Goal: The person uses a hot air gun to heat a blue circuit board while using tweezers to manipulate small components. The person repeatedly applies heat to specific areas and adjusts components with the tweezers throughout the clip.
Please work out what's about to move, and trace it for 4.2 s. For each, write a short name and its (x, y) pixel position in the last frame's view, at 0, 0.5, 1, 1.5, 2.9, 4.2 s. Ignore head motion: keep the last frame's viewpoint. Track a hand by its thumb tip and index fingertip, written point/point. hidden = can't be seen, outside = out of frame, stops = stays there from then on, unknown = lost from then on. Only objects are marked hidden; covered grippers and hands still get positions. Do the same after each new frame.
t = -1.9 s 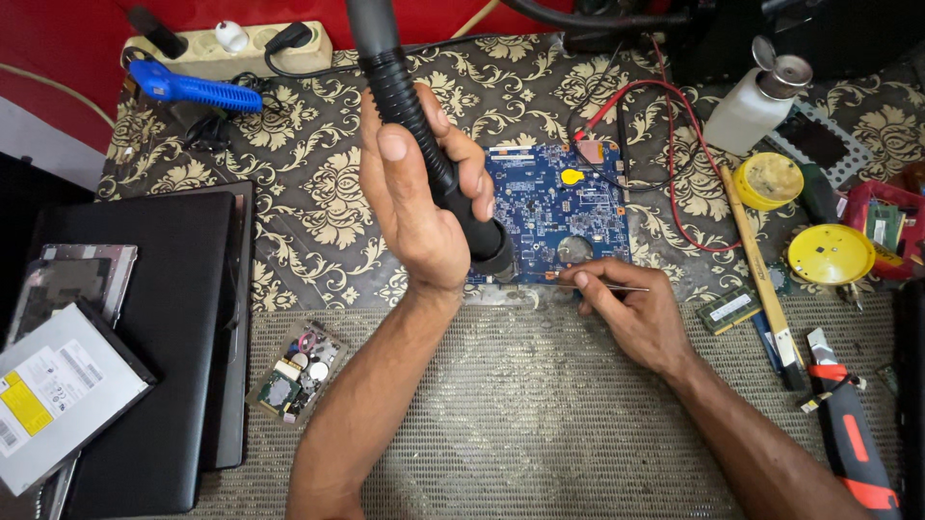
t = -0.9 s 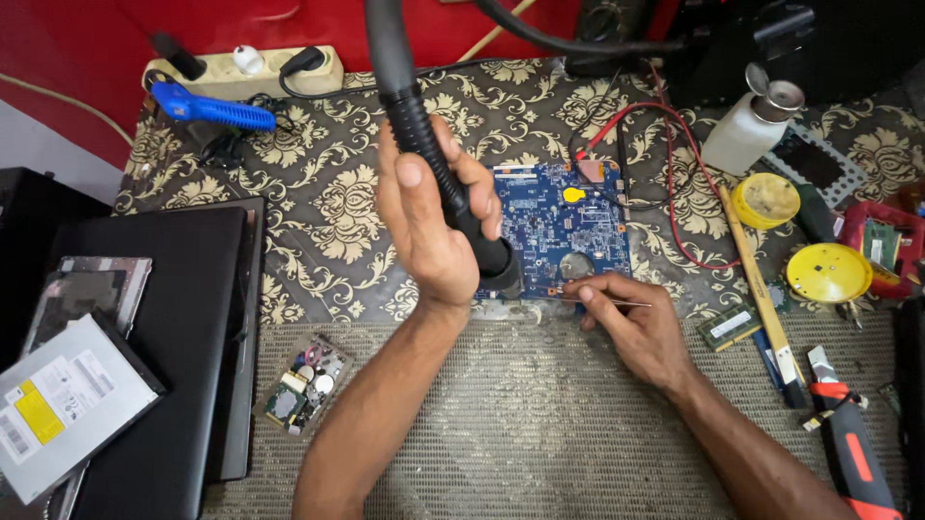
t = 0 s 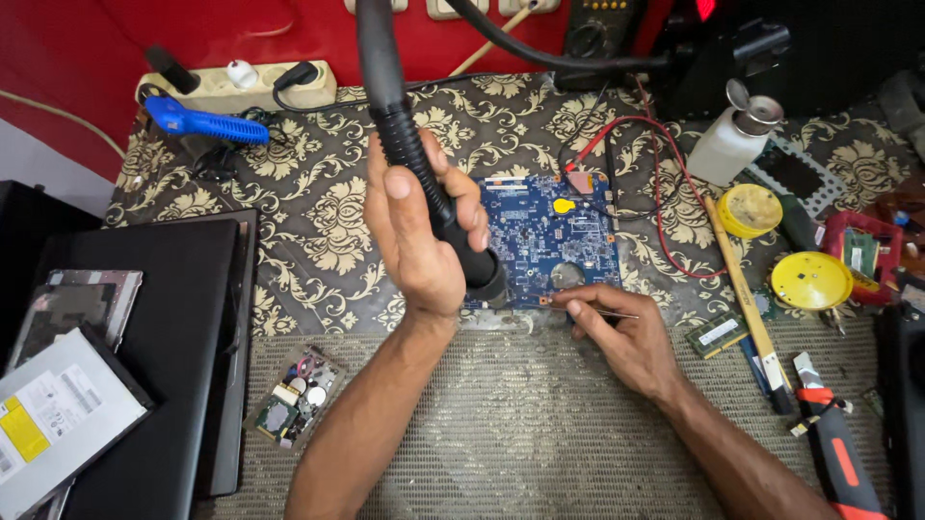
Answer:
metal tweezers: (590, 309) (585, 312) (583, 312) (572, 313) (607, 297) (601, 280)
right hand: (570, 305)/(555, 299) (566, 312)/(552, 299) (565, 310)/(551, 301) (559, 316)/(545, 304) (600, 286)/(582, 281) (612, 303)/(606, 307)

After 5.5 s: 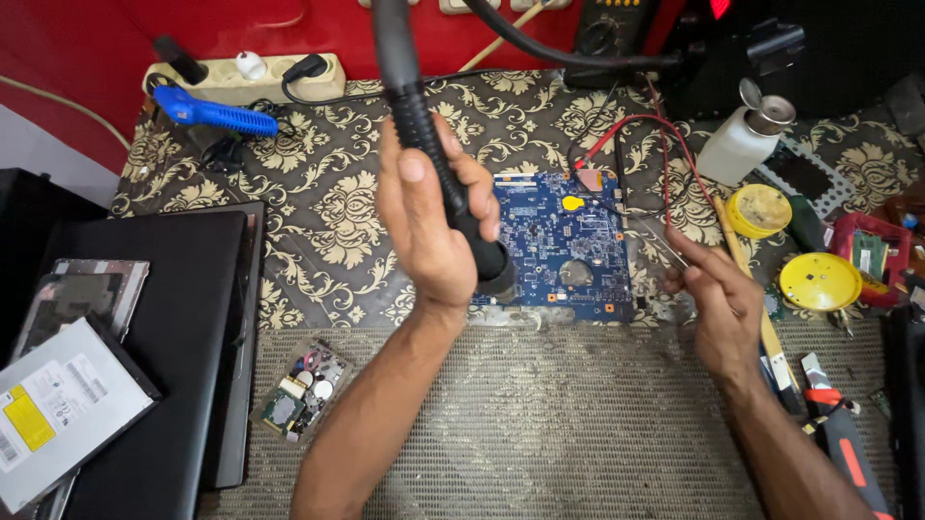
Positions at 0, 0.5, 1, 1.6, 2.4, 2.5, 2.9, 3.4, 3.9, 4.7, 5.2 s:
black hot air gun: (454, 208) (465, 210) stops
metal tweezers: (676, 256) (684, 280) (673, 281) (677, 282) (680, 281) (680, 280) (674, 281) (601, 307) (594, 309) stops
left hand: (414, 155)/(452, 148) (431, 159)/(465, 156) (429, 161)/(463, 152) (436, 165)/(468, 159) (444, 160)/(475, 153) (446, 161)/(477, 156) (433, 160)/(466, 155) (425, 156)/(463, 149) (426, 155)/(461, 151) (429, 158)/(463, 153) (431, 162)/(465, 154)
right hand: (693, 270)/(677, 233) (668, 267)/(660, 253) (672, 271)/(648, 263) (687, 265)/(656, 271) (685, 264)/(656, 268) (685, 264)/(656, 267) (672, 269)/(650, 265) (581, 305)/(568, 294) (570, 310)/(557, 300) stops

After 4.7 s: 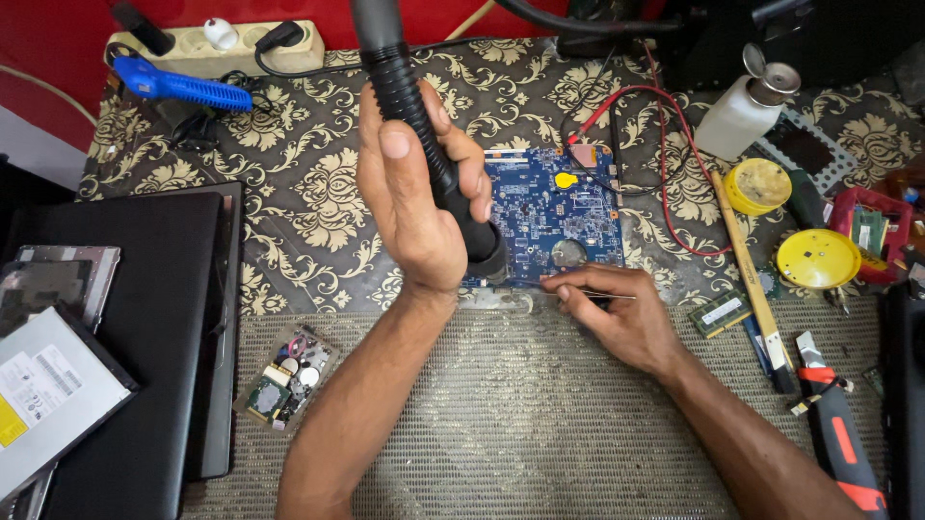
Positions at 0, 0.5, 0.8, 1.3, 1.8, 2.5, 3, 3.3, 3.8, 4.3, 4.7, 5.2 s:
black hot air gun: (444, 185) (446, 186) (450, 188) (450, 189) (446, 188) (450, 187) (453, 191) (452, 190) (459, 192) (462, 193) (461, 198) (449, 188)
left hand: (396, 127)/(439, 123) (398, 132)/(440, 124) (407, 129)/(446, 122) (408, 133)/(450, 127) (405, 129)/(446, 126) (410, 134)/(450, 127) (413, 134)/(452, 126) (412, 131)/(452, 126) (420, 138)/(455, 132) (425, 141)/(463, 131) (421, 150)/(459, 135) (406, 133)/(444, 122)

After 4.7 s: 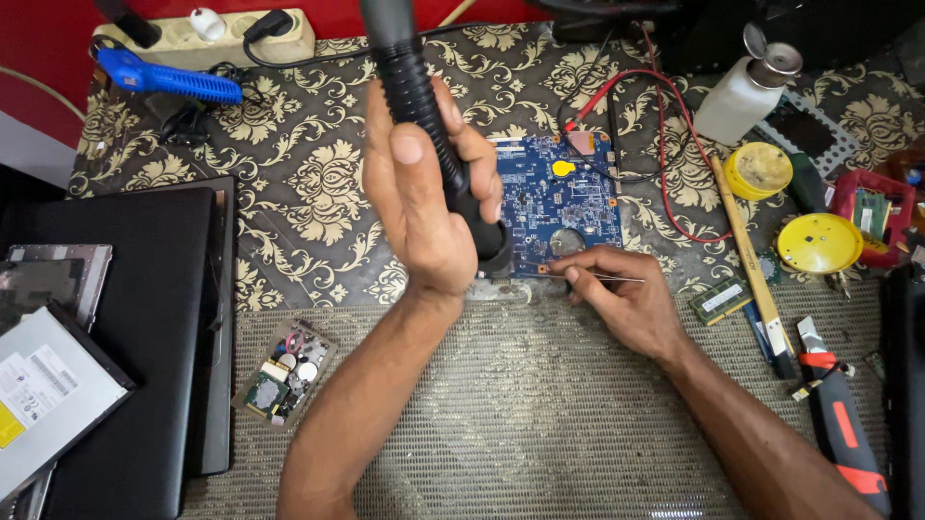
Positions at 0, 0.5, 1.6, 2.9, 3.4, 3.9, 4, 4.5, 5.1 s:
black hot air gun: (454, 185) (441, 174) (438, 174) (454, 179) (429, 175) (474, 98) (480, 87) (479, 73) (485, 74)
metal tweezers: (590, 277) (582, 280) (582, 280) (605, 268) (615, 264) (646, 253) (654, 270) (688, 353) (724, 362)
left hand: (410, 135)/(451, 120) (395, 117)/(435, 106) (385, 118)/(431, 110) (417, 129)/(450, 114) (366, 117)/(375, 58) (342, 35)/outside (341, 37)/(324, 21) (343, 38)/(345, 34) (350, 36)/(352, 34)
right hand: (569, 271)/(553, 266) (559, 277)/(545, 269) (559, 278)/(545, 270) (587, 256)/(568, 259) (601, 248)/(578, 251) (662, 232)/(623, 247) (669, 243)/(634, 270) (654, 319)/(676, 387) (644, 254)/(658, 242)

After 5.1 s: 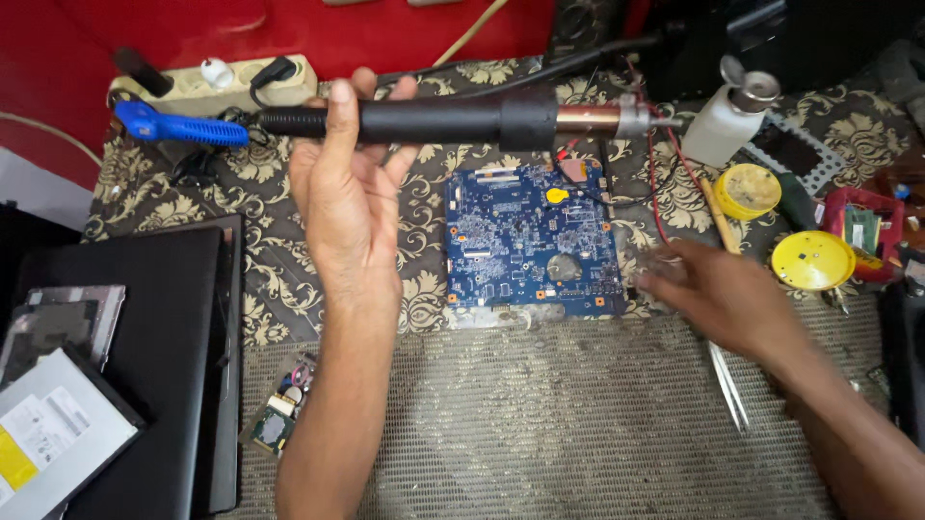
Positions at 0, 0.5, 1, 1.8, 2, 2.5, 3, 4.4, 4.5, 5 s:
blue circuit board: (533, 240) (533, 240) (524, 256) (527, 267) (521, 265) (529, 275) (525, 280) (549, 302) stops
black probe lead: (607, 166) (607, 166) (607, 166) (593, 181) (591, 181) (591, 176) (593, 175) (594, 170) (596, 170) (591, 181)
left hand: (343, 96)/(345, 91) (337, 97)/(345, 92) (344, 95)/(334, 79) (347, 95)/(330, 74) (352, 96)/(330, 80) (350, 94)/(348, 99) (350, 93)/(339, 104) (357, 97)/(333, 75) (356, 95)/(344, 95) (348, 97)/(332, 81)
right hand: (637, 277)/(651, 264) (591, 240)/(609, 207) (608, 223)/(627, 203) (611, 196)/(623, 190) (607, 200)/(617, 201) (602, 215)/(611, 170) (601, 209)/(584, 200) (597, 172)/(594, 169) (598, 177)/(609, 177) (716, 366)/(721, 317)

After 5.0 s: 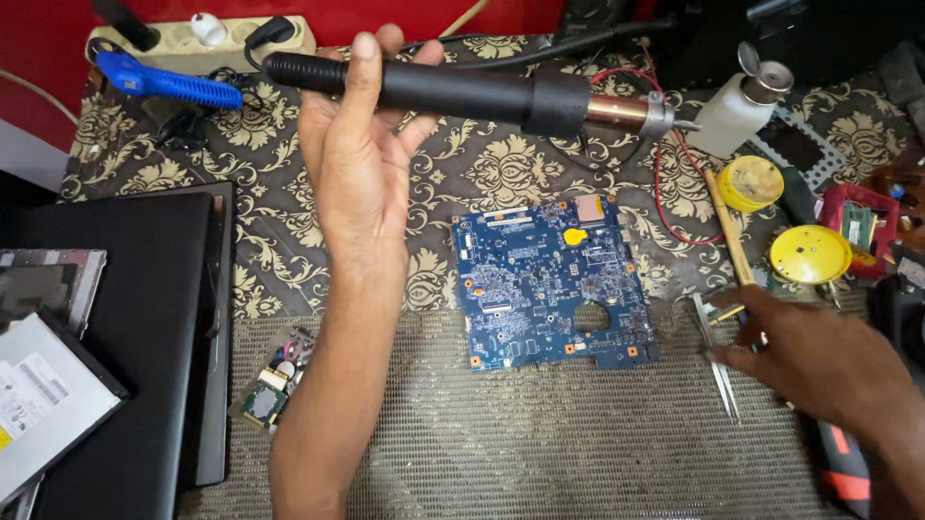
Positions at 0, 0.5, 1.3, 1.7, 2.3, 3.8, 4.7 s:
metal tweezers: (715, 357) (851, 284) outside outside outside (531, 284) (548, 287)
left hand: (366, 50)/(346, 34) (370, 51)/(358, 49) (375, 48)/(364, 48) (376, 49)/(367, 50) (374, 51)/(364, 49) (376, 59)/(367, 41) (375, 56)/(364, 39)
right hand: (713, 355)/(720, 307) (761, 329)/(749, 296) (846, 177)/(840, 178) (828, 180)/(822, 178) (877, 172)/(851, 172) (558, 305)/(551, 285) (566, 307)/(557, 286)

